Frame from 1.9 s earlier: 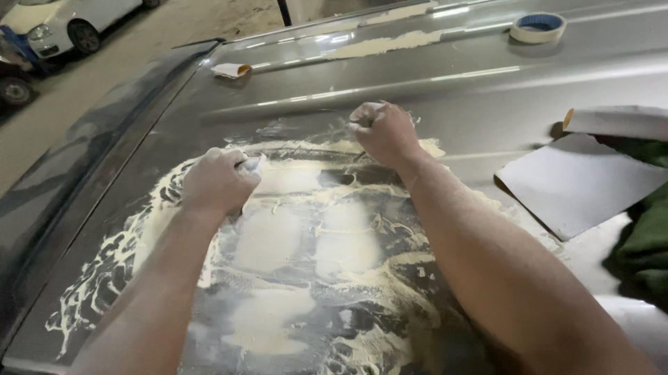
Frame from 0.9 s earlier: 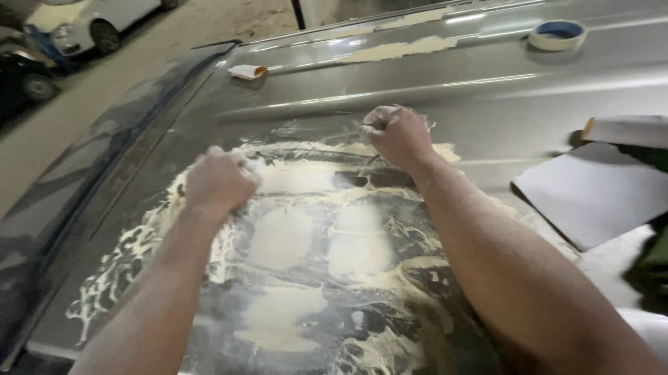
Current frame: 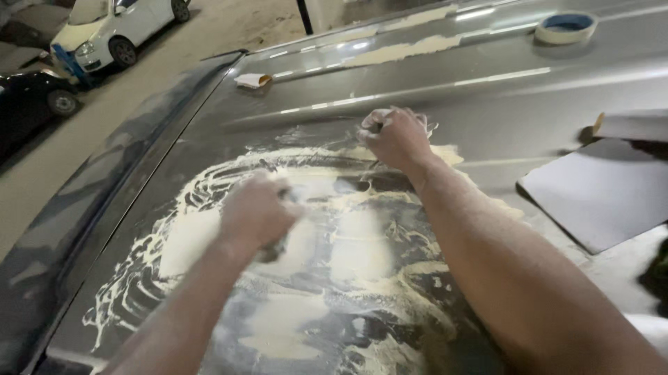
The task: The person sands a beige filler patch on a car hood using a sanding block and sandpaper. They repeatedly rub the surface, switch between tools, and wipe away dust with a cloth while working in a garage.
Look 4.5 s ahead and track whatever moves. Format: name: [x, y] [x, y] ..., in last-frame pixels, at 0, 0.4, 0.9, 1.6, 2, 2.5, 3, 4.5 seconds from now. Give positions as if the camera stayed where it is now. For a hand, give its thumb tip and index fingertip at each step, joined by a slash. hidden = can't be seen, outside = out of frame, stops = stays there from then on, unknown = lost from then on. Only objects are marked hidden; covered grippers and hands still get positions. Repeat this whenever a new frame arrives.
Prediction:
sanding block wrapped in white sandpaper: [278, 221] [291, 218] [307, 206] [322, 215] [319, 218] [305, 199] [317, 182] [303, 212]
left hand: [289, 203]/[282, 196] [301, 206]/[294, 197] [324, 203]/[315, 186] [336, 198]/[325, 189] [333, 205]/[320, 194] [325, 196]/[313, 188] [333, 177]/[318, 165] [323, 208]/[310, 192]

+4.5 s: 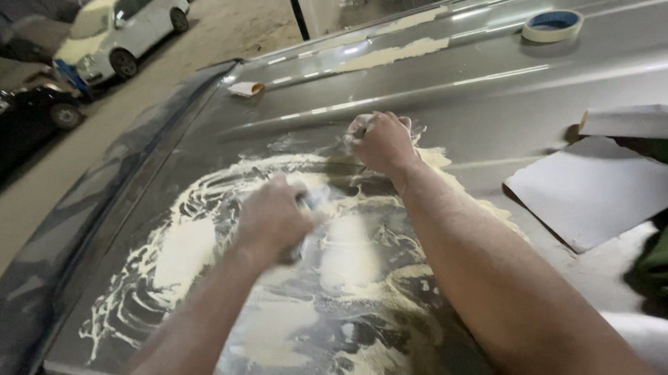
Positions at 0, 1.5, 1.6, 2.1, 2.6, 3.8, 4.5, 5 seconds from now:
sanding block wrapped in white sandpaper: [297, 219] [257, 203] [268, 225] [248, 221] [260, 218] [241, 209] [297, 209] [263, 203]
left hand: [317, 214]/[303, 198] [268, 193]/[258, 185] [274, 213]/[264, 200] [263, 210]/[251, 199] [278, 206]/[265, 198] [255, 200]/[241, 199] [307, 194]/[293, 192] [280, 196]/[267, 195]
right hand: [350, 140]/[351, 136] [345, 136]/[350, 136] [344, 138]/[348, 137] [341, 141]/[345, 134] [342, 144]/[342, 139] [337, 134]/[340, 131] [341, 136]/[346, 135] [354, 138]/[356, 136]

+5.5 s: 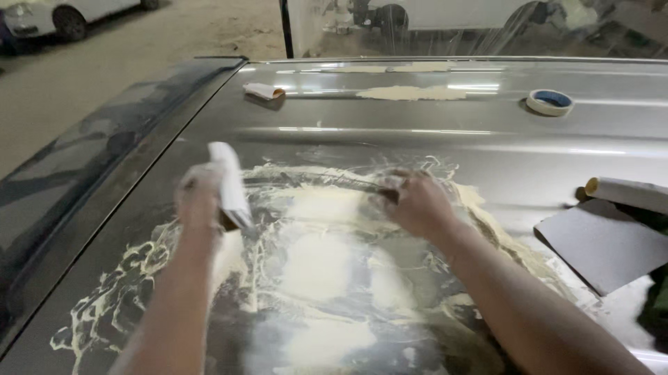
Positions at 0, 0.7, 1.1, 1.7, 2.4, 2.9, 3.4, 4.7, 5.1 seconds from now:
sanding block wrapped in white sandpaper: [229, 187] [230, 184] [290, 185] [357, 208] [346, 209] [322, 193] stops
left hand: [223, 165]/[222, 167] [216, 161]/[217, 161] [285, 173]/[271, 151] [334, 193]/[328, 191] [222, 174]/[220, 182] [213, 185]/[208, 187] [228, 199]/[221, 192] [244, 214]/[228, 183] [245, 214]/[230, 184]
right hand: [377, 200]/[380, 188] [277, 254]/[307, 200] [357, 225]/[369, 211] [373, 214]/[405, 195] [330, 223]/[349, 219] [315, 183]/[322, 176] [317, 189]/[326, 186] [320, 187]/[334, 188] [320, 183]/[331, 189]

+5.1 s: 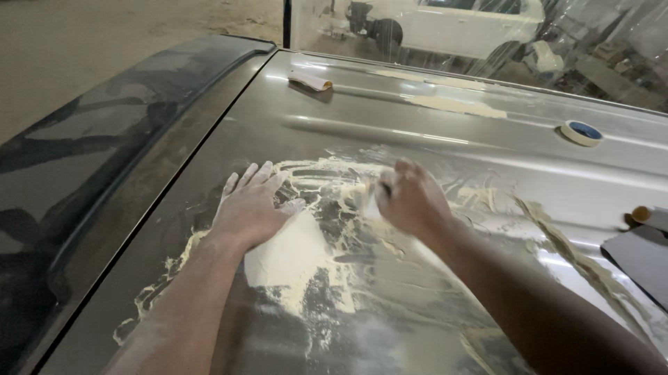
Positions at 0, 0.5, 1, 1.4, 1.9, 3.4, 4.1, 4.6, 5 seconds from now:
sanding block wrapped in white sandpaper: [380, 194] [380, 179] [382, 176] [381, 178] [381, 179] [381, 215] [380, 183] [397, 199] [410, 190]
right hand: [379, 183]/[385, 190] [382, 174]/[395, 191] [383, 165]/[392, 170] [387, 173]/[396, 180] [384, 165]/[389, 176] [381, 202]/[385, 205] [379, 179]/[390, 188] [393, 193]/[396, 187] [415, 181]/[416, 184]

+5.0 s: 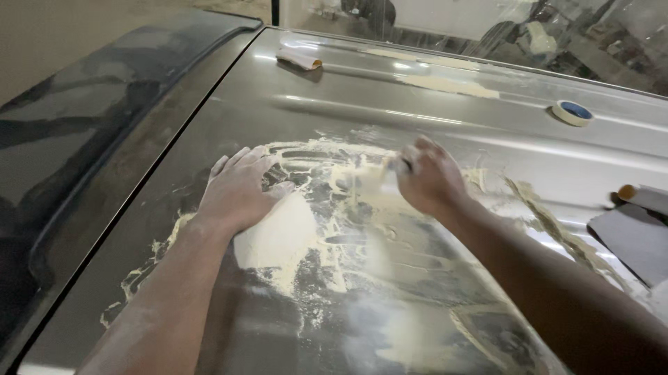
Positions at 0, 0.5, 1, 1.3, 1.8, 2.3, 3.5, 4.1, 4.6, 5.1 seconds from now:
sanding block wrapped in white sandpaper: [401, 171] [422, 187] [428, 155] [422, 160] [432, 159] [434, 154] [430, 157] [421, 169] [397, 176] [364, 177]
left hand: [289, 186]/[270, 156] [289, 189]/[272, 158] [349, 213]/[321, 167] [438, 239]/[395, 178] [458, 255]/[413, 216] [403, 216]/[357, 172] [362, 239]/[339, 183] [328, 229]/[308, 198] [337, 207]/[325, 194] [303, 200]/[289, 183]
right hand: [406, 162]/[406, 165] [422, 177]/[422, 175] [437, 143]/[435, 153] [434, 147]/[433, 150] [443, 146]/[440, 149] [446, 144]/[442, 148] [438, 147]/[437, 150] [414, 165]/[418, 165] [383, 185]/[392, 168] [359, 180]/[368, 169]

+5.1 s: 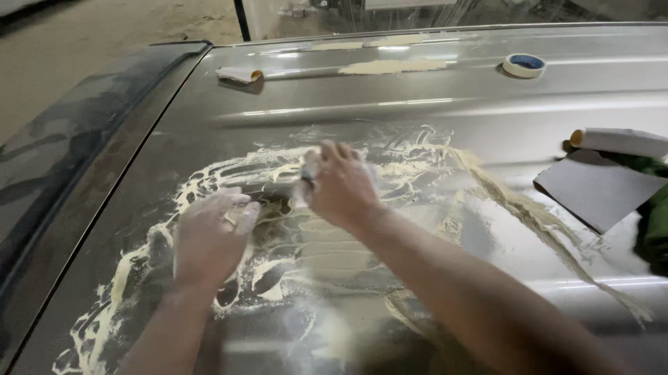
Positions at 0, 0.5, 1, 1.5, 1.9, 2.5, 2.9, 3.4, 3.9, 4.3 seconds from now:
sanding block wrapped in white sandpaper: [311, 177] [357, 175] [300, 179] [363, 185] [370, 186] [324, 186] [323, 185] [323, 176] [319, 176] [315, 178]
left hand: [252, 213]/[237, 199] [256, 207]/[240, 194] [231, 218]/[211, 200] [232, 212]/[210, 195] [238, 211]/[219, 193] [235, 215]/[218, 196] [239, 214]/[220, 197] [249, 213]/[228, 195] [251, 215]/[234, 200] [250, 217]/[240, 207]
right hand: [305, 182]/[316, 168] [346, 175]/[354, 163] [292, 184]/[298, 164] [352, 192]/[363, 163] [356, 195]/[363, 162] [308, 196]/[311, 169] [310, 189]/[311, 170] [313, 184]/[315, 168] [312, 181]/[322, 166] [306, 180]/[311, 162]

